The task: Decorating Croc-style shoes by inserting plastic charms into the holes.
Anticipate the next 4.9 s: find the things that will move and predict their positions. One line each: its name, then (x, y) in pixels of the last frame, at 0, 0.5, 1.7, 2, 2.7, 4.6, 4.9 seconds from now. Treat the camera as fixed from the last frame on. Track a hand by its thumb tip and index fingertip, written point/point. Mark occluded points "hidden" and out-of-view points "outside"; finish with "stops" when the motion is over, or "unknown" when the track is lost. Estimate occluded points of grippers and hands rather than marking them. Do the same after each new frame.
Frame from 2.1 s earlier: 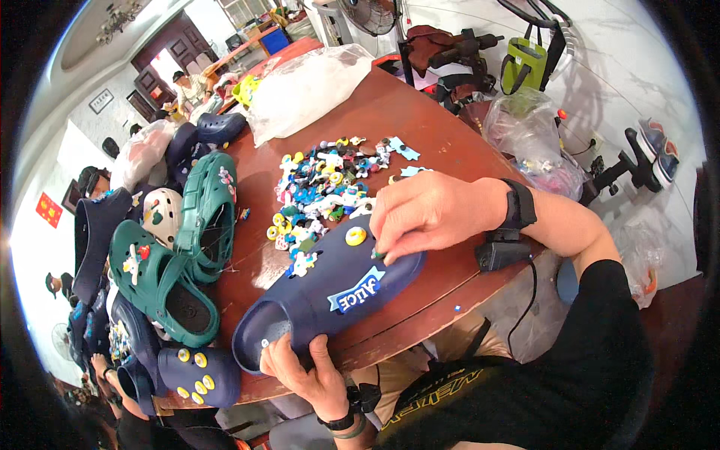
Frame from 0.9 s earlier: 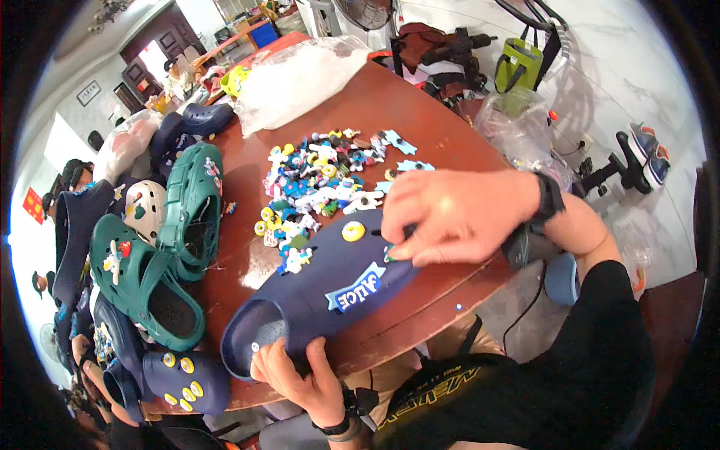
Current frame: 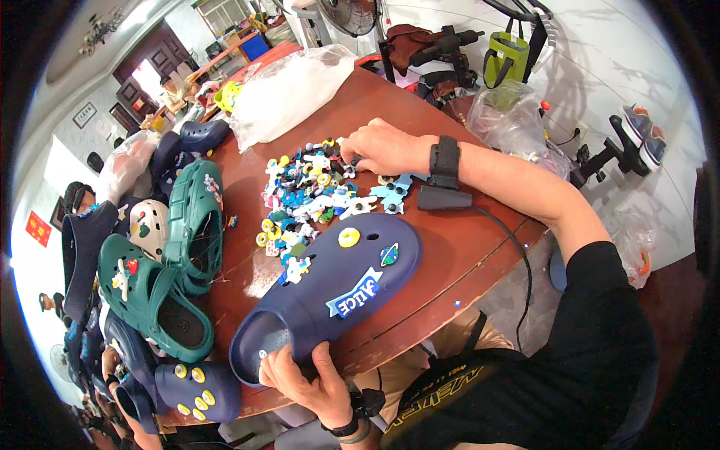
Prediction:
left hand: (320, 345)/(287, 345) (319, 345)/(286, 345) (315, 351)/(283, 352) (318, 350)/(283, 350) (333, 343)/(301, 348) (342, 326)/(313, 328) (343, 326)/(313, 327)
right hand: (357, 168)/(351, 160) (384, 239)/(370, 233) (367, 249)/(364, 226) (389, 245)/(371, 225) (385, 244)/(390, 228) (404, 201)/(388, 192) (406, 198)/(389, 190)

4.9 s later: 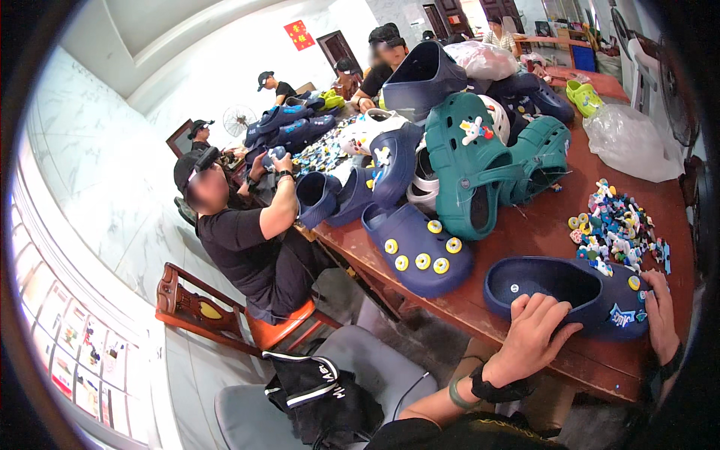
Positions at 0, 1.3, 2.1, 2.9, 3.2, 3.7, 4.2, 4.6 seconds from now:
navy blue clog: (569, 297) (581, 306) (572, 306) (545, 299) (538, 295) (540, 278) (556, 284) (567, 286)
left hand: (574, 327)/(568, 308) (571, 338)/(581, 305) (568, 333)/(572, 304) (537, 321)/(525, 309) (536, 320)/(519, 299) (540, 314)/(527, 282) (549, 318)/(543, 291) (562, 318)/(557, 286)
right hand: (649, 298)/(646, 283) (665, 289)/(659, 287) (657, 288)/(652, 293) (638, 295)/(632, 290) (626, 299)/(621, 292) (627, 288)/(622, 275) (639, 291)/(634, 280) (622, 333)/(640, 275)

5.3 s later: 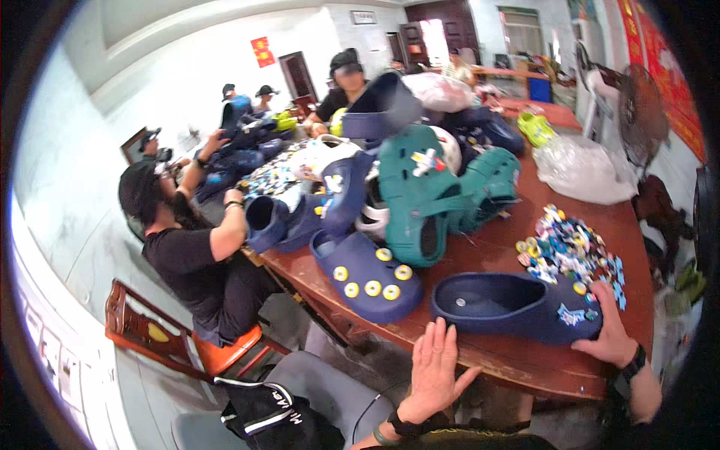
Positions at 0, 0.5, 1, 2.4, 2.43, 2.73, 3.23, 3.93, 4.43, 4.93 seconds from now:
navy blue clog: (520, 306) (514, 310) (508, 303) (474, 136) stops
navy blue clog: (380, 109) (380, 109) (380, 109) (380, 109) (380, 109) (373, 121) (471, 165) (545, 332) (542, 337) (527, 336)
left hand: (476, 371)/(452, 330) (471, 355)/(445, 311) (461, 341)/(460, 324) (399, 98)/(360, 83) (384, 95)/(342, 85) (355, 162)/(354, 148) (380, 258)/(371, 212) (488, 339)/(474, 287) (489, 352)/(476, 289) (485, 349)/(470, 299)
right hand: (574, 354)/(592, 290) (565, 355)/(587, 292) (565, 350)/(587, 295) (584, 330)/(591, 307) (587, 330)/(593, 308) (587, 327)/(590, 309) (610, 307)/(604, 296) (610, 304)/(599, 294) (608, 345)/(603, 318) (606, 360)/(600, 308)

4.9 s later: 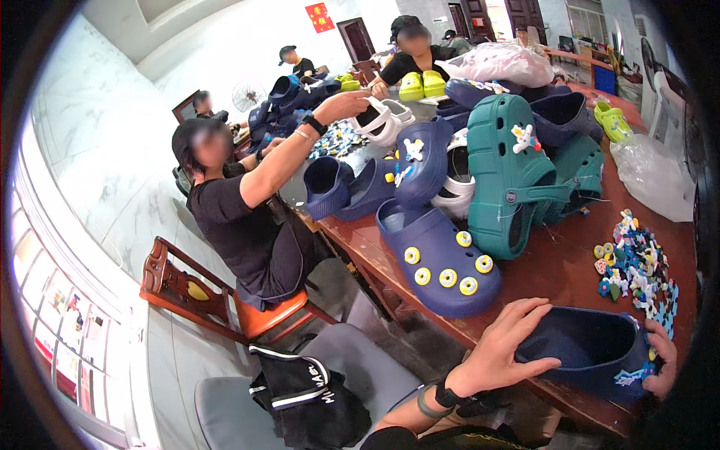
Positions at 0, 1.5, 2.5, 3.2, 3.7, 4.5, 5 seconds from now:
navy blue clog: (585, 351) (573, 339) (587, 340) (608, 354) (585, 342) (570, 352) (570, 342)
blue Alice banner charm: (630, 377) (630, 377) (630, 377) (630, 377) (617, 365) (646, 316) hidden
left hand: (549, 360)/(550, 303) (603, 376)/(593, 357) (605, 342)/(576, 353) (595, 317)/(571, 335) (584, 345)/(557, 363) (606, 369)/(583, 378) (618, 354)/(593, 366)
right hand: (641, 396)/(653, 337) (628, 385)/(638, 339) (624, 373)/(646, 303) (638, 371)/(650, 344) (595, 382)/(611, 378) (632, 335)/(624, 313) (626, 328)/(618, 317)

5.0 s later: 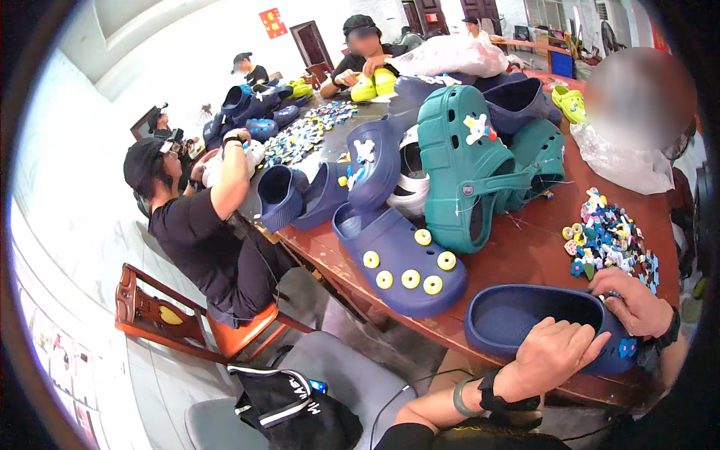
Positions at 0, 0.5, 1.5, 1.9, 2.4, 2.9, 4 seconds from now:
navy blue clog: (549, 326) (552, 332) (558, 330) stops
right hand: (607, 307)/(597, 298) (607, 306)/(607, 300) (639, 300)/(640, 288) (632, 319)/(626, 304) (610, 325)/(624, 323) (615, 329)/(625, 330) (628, 319)/(625, 308)

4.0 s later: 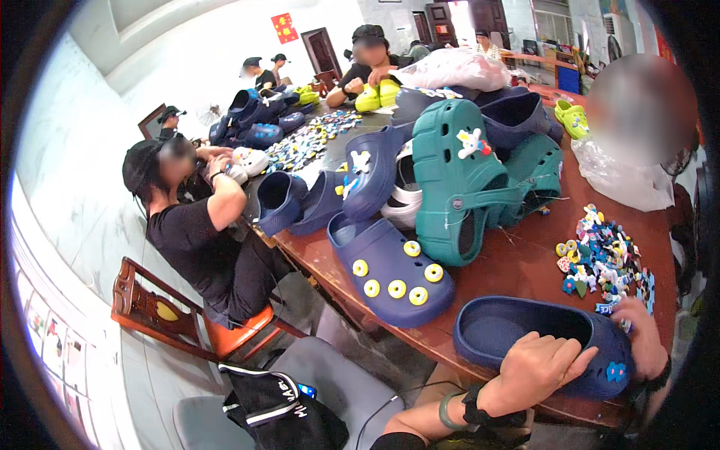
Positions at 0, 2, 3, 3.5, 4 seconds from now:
navy blue clog: (546, 343) (545, 349) (563, 341) (566, 347) (568, 348)
blue Alice banner charm: (605, 307) (605, 307) (605, 307) (621, 294) (605, 294)
blue flower charm: (626, 326) hidden hidden (609, 306) (609, 306)
left hand: (589, 349)/(562, 364) (589, 349)/(564, 363) (546, 346)/(518, 363) (541, 335)/(515, 360) (550, 338)/(528, 357)
right hand: (619, 335)/(617, 323) (621, 343)/(623, 331) (608, 322)/(611, 309) (631, 294)/(624, 291) (603, 302)/(609, 293)

